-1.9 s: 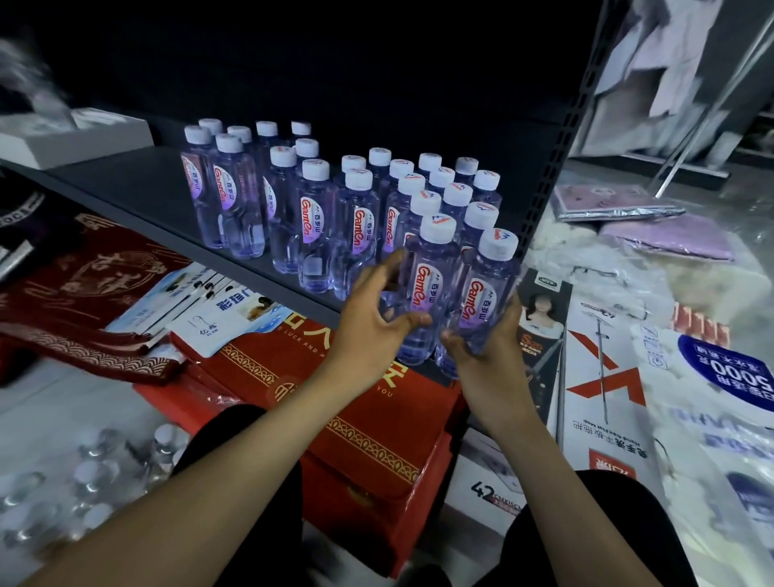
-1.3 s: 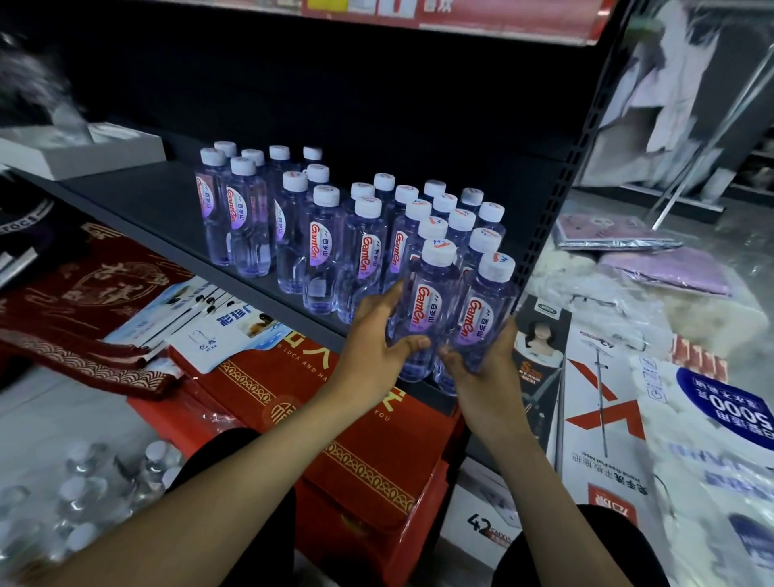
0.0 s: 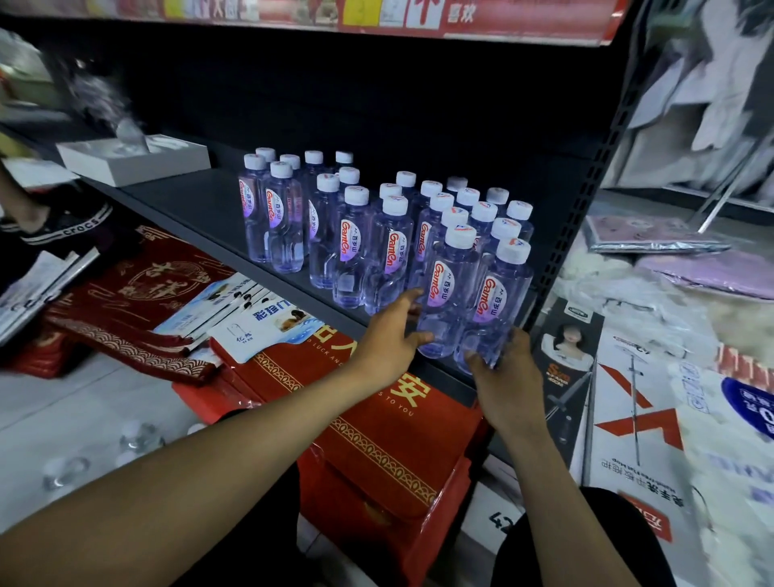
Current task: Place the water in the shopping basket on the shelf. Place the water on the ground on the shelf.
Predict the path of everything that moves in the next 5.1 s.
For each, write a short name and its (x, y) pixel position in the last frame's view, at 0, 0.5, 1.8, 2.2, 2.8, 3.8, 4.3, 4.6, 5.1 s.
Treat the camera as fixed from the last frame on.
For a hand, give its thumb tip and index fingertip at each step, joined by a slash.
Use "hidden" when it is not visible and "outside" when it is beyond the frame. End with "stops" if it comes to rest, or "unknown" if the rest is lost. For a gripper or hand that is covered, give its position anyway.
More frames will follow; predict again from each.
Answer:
clear bottle with cream floral label: hidden hidden outside outside outside (25, 328) (182, 181) (288, 82) outside
clear bottle with cream floral label: hidden hidden (148, 519) (148, 519) (141, 517) hidden hidden outside outside
left hand: (431, 331)/(423, 289) (394, 327)/(387, 284) (30, 509)/(21, 515) (52, 582)/outside (57, 567)/(63, 583) outside/(9, 314) unknown
right hand: (472, 351)/(493, 326) (464, 346)/(489, 311) (150, 470)/(157, 462) (148, 544)/(149, 547) (120, 549)/(138, 501) unknown

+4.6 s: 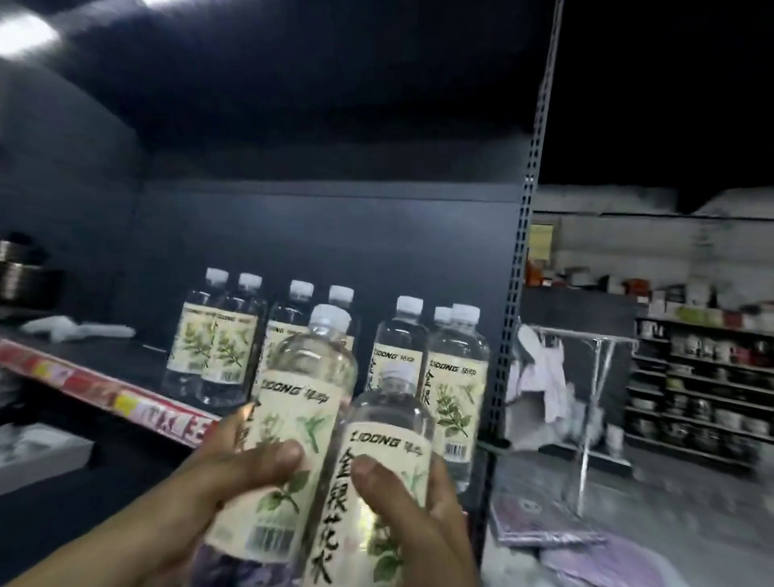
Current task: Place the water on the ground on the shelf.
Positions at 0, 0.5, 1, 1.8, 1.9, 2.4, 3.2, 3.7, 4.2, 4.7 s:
clear bottle with cream floral label: (173, 572) (379, 399) (397, 394) (400, 387) (400, 387) (395, 384) stops
clear bottle with cream floral label: (375, 484) (504, 445) (499, 415) (469, 406) (468, 404) (456, 399) stops
right hand: (331, 469)/(372, 427) (511, 405)/(527, 391) (502, 385)/(539, 349) (460, 388)/(498, 361) (448, 406)/(503, 373) (424, 423)/(490, 377) (427, 487)/(488, 410) outside/(179, 580) outside outside

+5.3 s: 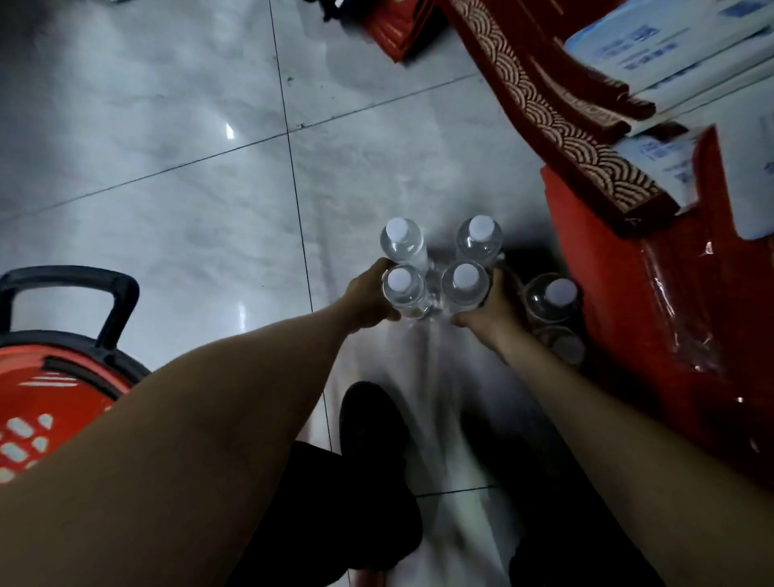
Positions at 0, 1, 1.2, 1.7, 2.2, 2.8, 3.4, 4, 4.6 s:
clear bottle with cream floral label: (408, 292) (441, 279) hidden hidden hidden hidden hidden hidden hidden
clear bottle with cream floral label: (464, 288) (612, 352) hidden hidden hidden hidden hidden hidden hidden
left hand: (396, 323)/(396, 272) (453, 251)/(476, 209) unknown
right hand: (451, 322)/(482, 280) (689, 266)/(610, 176) unknown

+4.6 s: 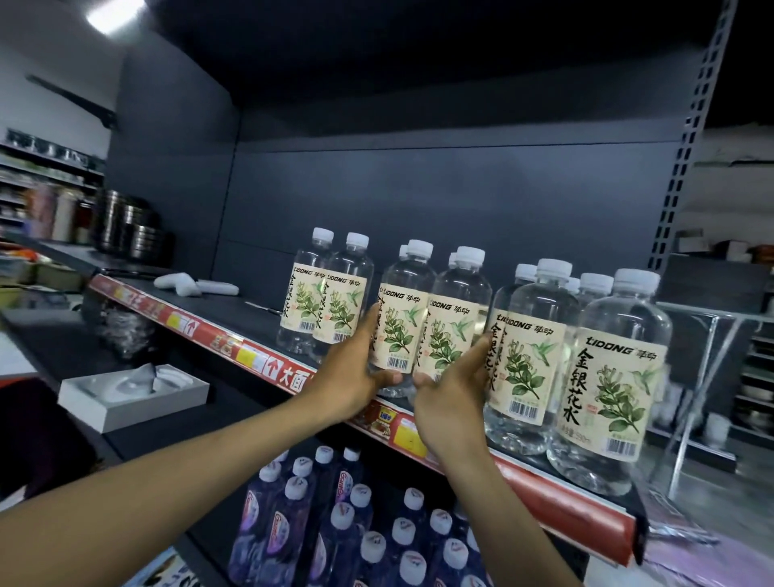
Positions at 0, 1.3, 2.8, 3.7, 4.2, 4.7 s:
left hand: (404, 375)/(391, 301) outside outside outside outside outside/(242, 555)
right hand: (416, 374)/(492, 326) outside outside outside outside outside/(297, 562)

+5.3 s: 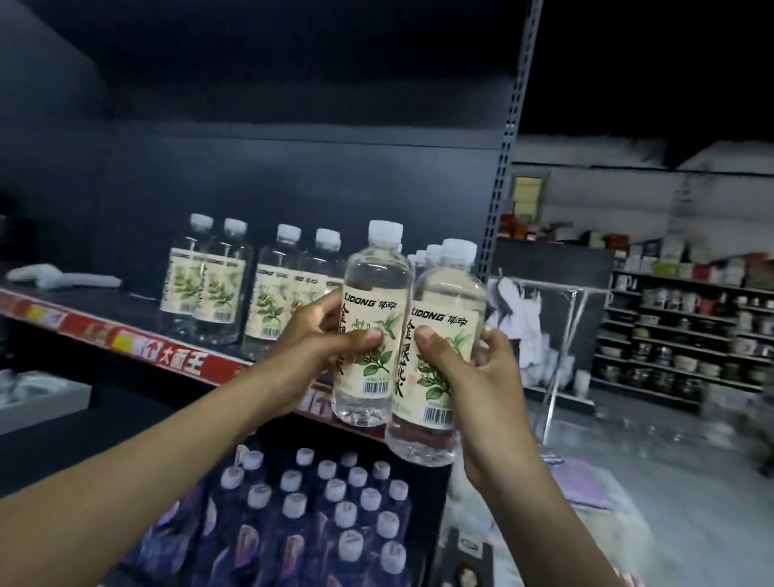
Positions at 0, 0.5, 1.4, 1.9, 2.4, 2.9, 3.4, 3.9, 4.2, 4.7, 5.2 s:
clear bottle with cream floral label: (373, 327) (387, 318) (380, 319) (379, 317) (377, 315) (376, 315) hidden hidden hidden hidden hidden
clear bottle with cream floral label: (438, 353) (446, 339) (436, 331) (431, 327) (427, 325) (427, 325) hidden hidden hidden hidden hidden
left hand: (389, 341)/(376, 302) (401, 319)/(384, 285) (385, 306)/(362, 276) (384, 304)/(360, 271) (384, 303)/(357, 263) (371, 344)/(355, 290) (100, 555)/(92, 479) outside outside outside outside
right hand: (418, 331)/(446, 315) (439, 316)/(466, 296) unknown

